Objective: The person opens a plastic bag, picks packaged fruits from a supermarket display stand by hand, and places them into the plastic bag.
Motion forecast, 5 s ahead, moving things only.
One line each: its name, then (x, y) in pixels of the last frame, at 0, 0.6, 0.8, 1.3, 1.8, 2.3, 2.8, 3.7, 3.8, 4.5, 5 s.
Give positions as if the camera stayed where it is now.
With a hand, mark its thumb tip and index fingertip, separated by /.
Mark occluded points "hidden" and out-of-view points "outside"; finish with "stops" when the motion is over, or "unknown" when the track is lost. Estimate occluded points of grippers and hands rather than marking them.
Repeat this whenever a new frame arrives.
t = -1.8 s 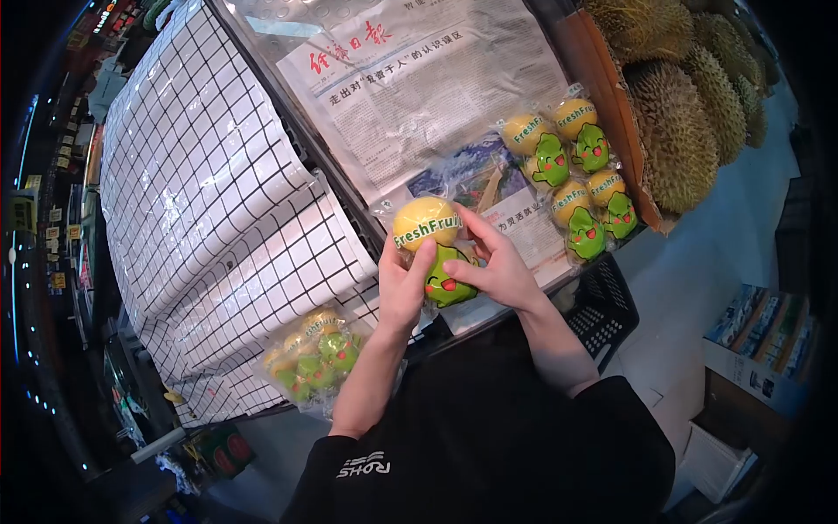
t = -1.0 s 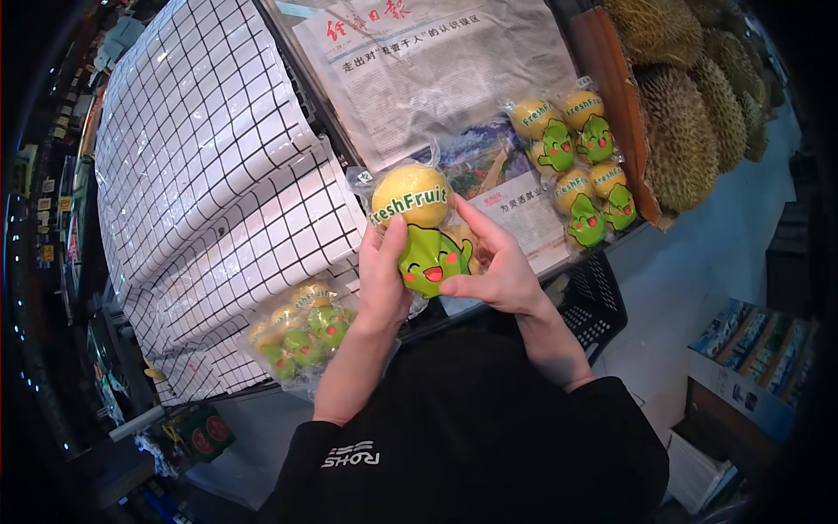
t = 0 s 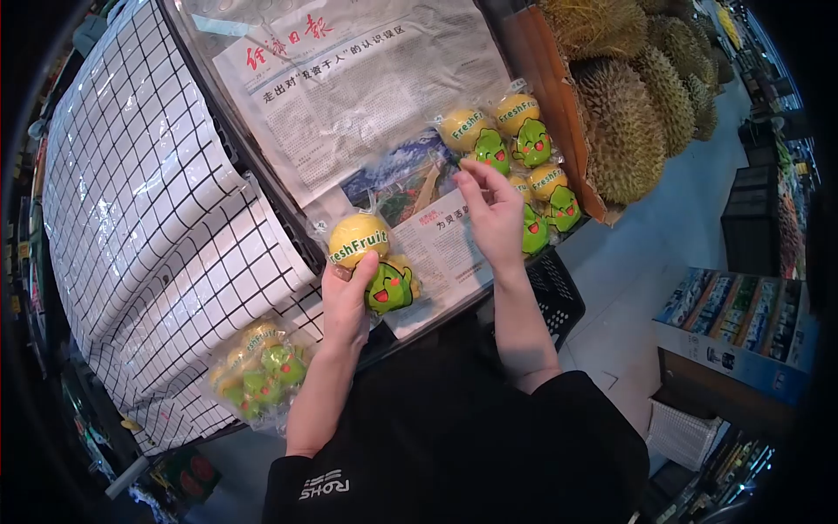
FreshFruit pack of yellow fruit: (371, 262) (384, 241) (384, 244) (380, 254) (347, 322) (313, 372) (324, 354) (393, 285) (388, 292) (297, 387) (270, 452)
FreshFruit pack of yellow fruit: (477, 141) (437, 168) (440, 167) (429, 181) (419, 277) (378, 345) (377, 360) (434, 278) (437, 287) (360, 390) (351, 443)
left hand: (369, 253)/(369, 236) (382, 229)/(384, 220) (384, 232)/(383, 222) (375, 245)/(378, 228) (317, 313)/(346, 277) (296, 367)/(313, 339) (320, 349)/(321, 320) (396, 281)/(387, 259) (385, 291)/(373, 261) (300, 396)/(270, 348) (260, 456)/(259, 424)
right hand: (452, 184)/(452, 165) (433, 179)/(452, 139) (427, 183)/(443, 141) (411, 172)/(430, 152) (443, 260)/(420, 222) (384, 347)/(368, 311) (398, 352)/(365, 326) (445, 260)/(429, 249) (453, 270)/(431, 252) (387, 397)/(339, 350) (359, 451)/(339, 405)

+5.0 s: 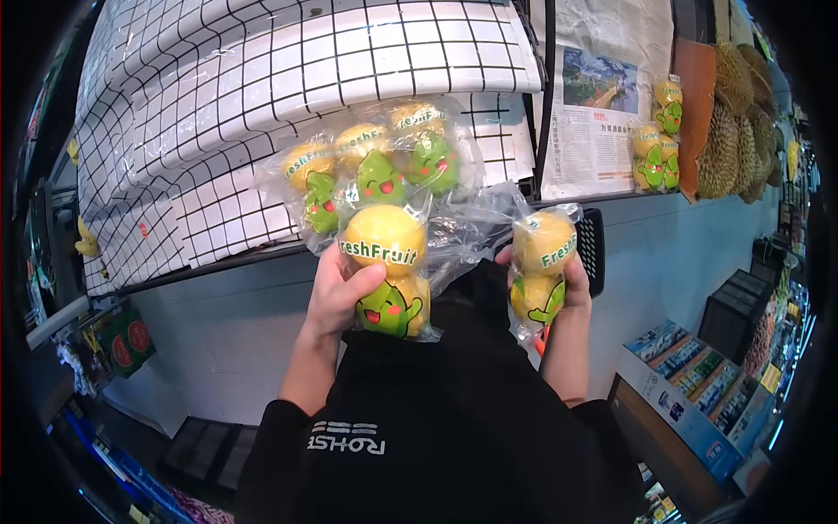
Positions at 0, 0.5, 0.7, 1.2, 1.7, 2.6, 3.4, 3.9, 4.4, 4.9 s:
FreshFruit pack of yellow fruit: (389, 270) (403, 298) (369, 284) (386, 332) (381, 338) (373, 262) (391, 245) (393, 254) (411, 262) (472, 290)
FreshFruit pack of yellow fruit: (541, 269) (481, 312) (467, 313) (410, 275) (329, 197) (302, 175) (315, 182) stops
clear plastic bag of fruit packs: (386, 183) (386, 183) (386, 183) (377, 190) (368, 198) (359, 176) (374, 174) (374, 174) (374, 174) (382, 180)
left hand: (378, 269)/(384, 222) (392, 306)/(412, 253) (350, 302)/(362, 242) (368, 385)/(388, 296) (362, 383)/(389, 297) (357, 272)/(369, 222) (368, 232)/(378, 198) (366, 249)/(380, 213) (363, 252)/(376, 213) (419, 268)/(433, 230)
right hand: (577, 267)/(518, 224) (529, 320)/(445, 249) (514, 323)/(429, 261) (394, 258)/(384, 240) (339, 171)/(337, 165) (319, 170)/(338, 125) (384, 286)/(407, 205) (409, 268)/(415, 204) (417, 286)/(424, 208) (498, 314)/(472, 242)

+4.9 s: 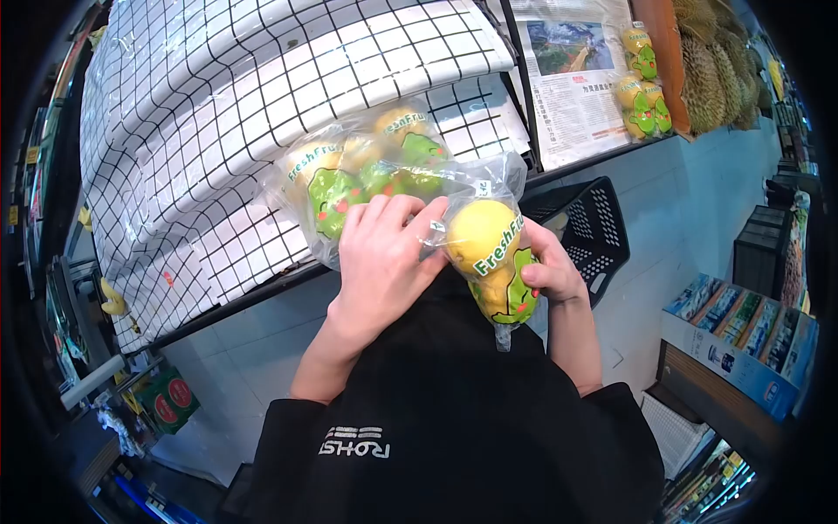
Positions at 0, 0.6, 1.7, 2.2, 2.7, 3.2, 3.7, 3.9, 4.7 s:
FreshFruit pack of yellow fruit: (494, 261) (461, 259) (377, 157) (378, 155) (377, 152) (384, 154) stops
clear plastic bag of fruit packs: (386, 177) (382, 178) (368, 200) (368, 197) (376, 199) (383, 192) (394, 189) (390, 191) (385, 193)
left hand: (437, 248)/(441, 206) (389, 206)/(396, 181) (467, 319)/(494, 292) (461, 308)/(488, 274) (468, 303)/(491, 280) (413, 267)/(425, 246) (394, 274)/(396, 248) (378, 273)/(374, 247) (335, 207)/(293, 189)
right hand: (521, 272)/(482, 214) (472, 255)/(446, 226) (387, 152)/(402, 126) (399, 165)/(407, 126) (380, 203)/(389, 132) (460, 214)/(450, 189) (540, 204)/(537, 191) (473, 227)/(483, 177) (491, 227)/(476, 218)

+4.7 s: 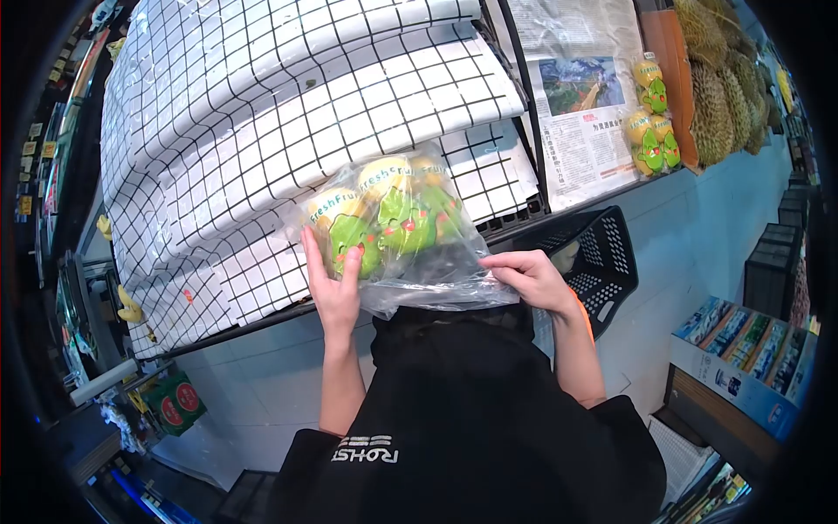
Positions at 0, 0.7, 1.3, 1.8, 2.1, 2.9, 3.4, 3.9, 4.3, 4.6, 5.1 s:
FreshFruit pack of yellow fruit: (651, 86) (651, 86) (651, 86) (651, 86) (647, 80) (606, 64) (609, 79) (617, 80) (608, 82) (609, 82) (628, 96)
clear plastic bag of fruit packs: (398, 236) (418, 235) (425, 230) (412, 231) stops
left hand: (351, 250)/(313, 228) (428, 327)/(369, 270) (463, 303)/(463, 260) (563, 188)/(562, 159) (599, 136)/(583, 108) (598, 58)/(592, 60) (615, 60)/(598, 57) (622, 67)/(595, 56) (612, 64)/(596, 63) (603, 62)/(591, 62) (635, 96)/(611, 73)
right hand: (496, 271)/(482, 263) (487, 269)/(480, 236) (528, 236)/(514, 210) (657, 98)/(666, 94) (645, 87)/(666, 81) (626, 69)/(620, 46) (628, 86)/(619, 69) (635, 96)/(617, 78) (624, 97)/(609, 85) (620, 110)/(608, 88) (622, 114)/(611, 98)

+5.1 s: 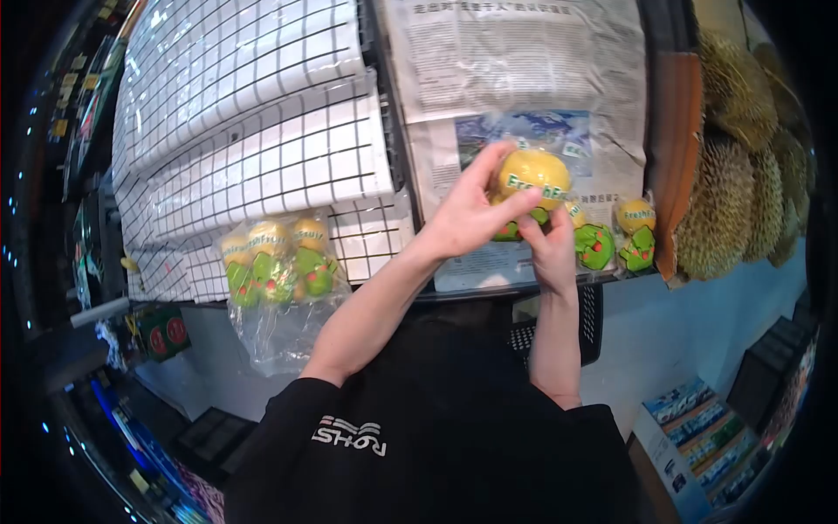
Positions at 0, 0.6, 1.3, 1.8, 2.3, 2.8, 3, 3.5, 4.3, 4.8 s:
FreshFruit pack of yellow fruit: (529, 193) (374, 295) (267, 418) (265, 359) (242, 347) (263, 332) (261, 340) (249, 348) (277, 344) (281, 331)
clear plastic bag of fruit packs: (283, 288) (283, 288) (249, 311) (268, 307) (249, 316) (257, 316) (259, 320) (268, 307) (260, 319) (274, 318)
left hand: (535, 197)/(523, 152) (271, 377)/(238, 346) (241, 377)/(235, 367) (244, 357)/(230, 350) (213, 364)/(211, 354) (227, 362)/(231, 357) (214, 356)/(220, 353) (190, 341)/(194, 339) (126, 298)/(126, 263) (150, 243)/(148, 217)
right hand: (518, 215)/(524, 183) (403, 294)/(402, 249) (287, 405)/(288, 391) (295, 351)/(291, 329) (266, 341)/(269, 319) (281, 334)/(287, 313) (288, 346)/(291, 328) (322, 346)/(338, 335) (286, 409)/(297, 420) (347, 374)/(339, 397)

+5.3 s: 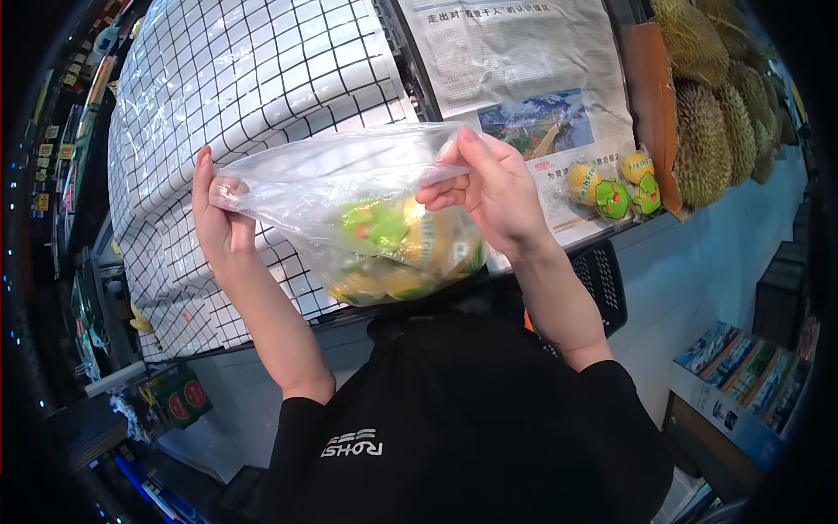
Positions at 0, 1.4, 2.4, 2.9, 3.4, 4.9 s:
FreshFruit pack of yellow fruit: (399, 232) (400, 206) stops
FreshFruit pack of yellow fruit: (600, 191) (600, 191) (541, 193) (554, 201) (548, 226) (556, 265)
clear plastic bag of fruit packs: (367, 214) (384, 219) stops
left hand: (205, 161)/(209, 147) (502, 373)/(509, 348) (563, 212)/(550, 195) (576, 225)/(557, 187) (554, 264)/(550, 213) (542, 331)/(519, 229)
right hand: (468, 131)/(443, 163) (559, 188)/(565, 179) (556, 201)/(557, 187) (589, 223)/(579, 179) (574, 272)/(590, 212) (533, 352)/(574, 245)

